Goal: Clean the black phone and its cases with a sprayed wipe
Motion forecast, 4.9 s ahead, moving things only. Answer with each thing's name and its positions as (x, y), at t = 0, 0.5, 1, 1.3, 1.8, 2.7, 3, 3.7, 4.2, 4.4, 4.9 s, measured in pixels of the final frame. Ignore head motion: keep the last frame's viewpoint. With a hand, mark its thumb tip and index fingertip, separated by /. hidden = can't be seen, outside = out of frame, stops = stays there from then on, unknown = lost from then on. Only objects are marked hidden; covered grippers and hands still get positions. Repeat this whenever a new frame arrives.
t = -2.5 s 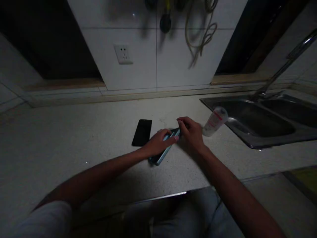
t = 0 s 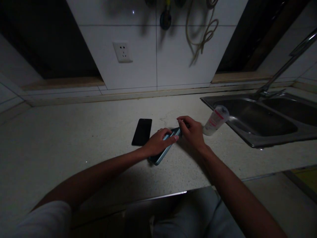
light blue phone case: (164, 147) (164, 146) (164, 146) (164, 147) (164, 147) (164, 146) (164, 147) (162, 142) (166, 138) (169, 139) (172, 144)
small white wipe: hidden hidden hidden hidden hidden hidden hidden (175, 138) (179, 132) (180, 129) (172, 125)
left hand: (178, 136)/(174, 135) (178, 136)/(173, 136) (178, 136)/(173, 136) (178, 136)/(173, 136) (178, 137)/(173, 136) (178, 136)/(173, 135) (177, 137)/(172, 134) (174, 134)/(162, 123) (173, 131)/(160, 120) (173, 132)/(165, 122) (173, 133)/(170, 129)
right hand: (179, 121)/(176, 121) (179, 121)/(176, 121) (179, 121)/(176, 121) (179, 121)/(176, 121) (179, 121)/(176, 121) (179, 121)/(176, 121) (179, 121)/(176, 121) (173, 127)/(167, 125) (176, 120)/(173, 120) (178, 120)/(177, 118) (173, 128)/(167, 125)

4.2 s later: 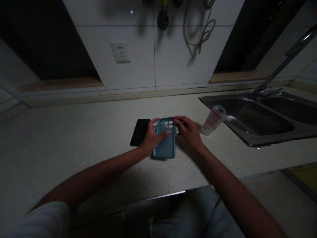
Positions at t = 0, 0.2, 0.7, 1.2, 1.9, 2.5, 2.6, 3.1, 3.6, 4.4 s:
light blue phone case: (165, 138) (168, 139) (171, 144) (171, 142) (162, 130) (167, 144) (168, 144) (171, 144) (178, 155) (178, 155)
small white wipe: (177, 132) (178, 129) (170, 125) (162, 121) (169, 137) (175, 134) (175, 133) (178, 134) stops
left hand: (171, 131)/(158, 120) (171, 132)/(163, 123) (172, 133)/(168, 130) (166, 127)/(164, 129) (154, 121)/(155, 124) (165, 127)/(167, 129) (164, 127)/(165, 125) (170, 138)/(171, 131) (151, 127)/(147, 119) (154, 134)/(148, 124)
right hand: (175, 121)/(171, 120) (176, 120)/(175, 119) (171, 128)/(166, 125) (167, 133)/(161, 127) (175, 136)/(166, 135) (184, 125)/(177, 120) (184, 125)/(178, 120) (181, 123)/(180, 120) stops

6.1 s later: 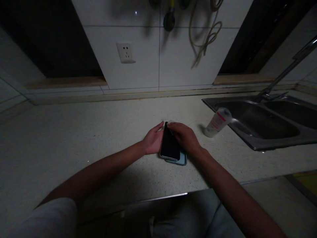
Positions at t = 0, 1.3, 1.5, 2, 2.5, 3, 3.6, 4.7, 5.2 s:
small white wipe: (169, 122) (173, 127) (173, 127) (170, 127) (173, 127) stops
left hand: (165, 122)/(177, 126) (166, 123)/(178, 128) (167, 124)/(178, 128) (169, 126)/(178, 129) (169, 129)/(178, 132) stops

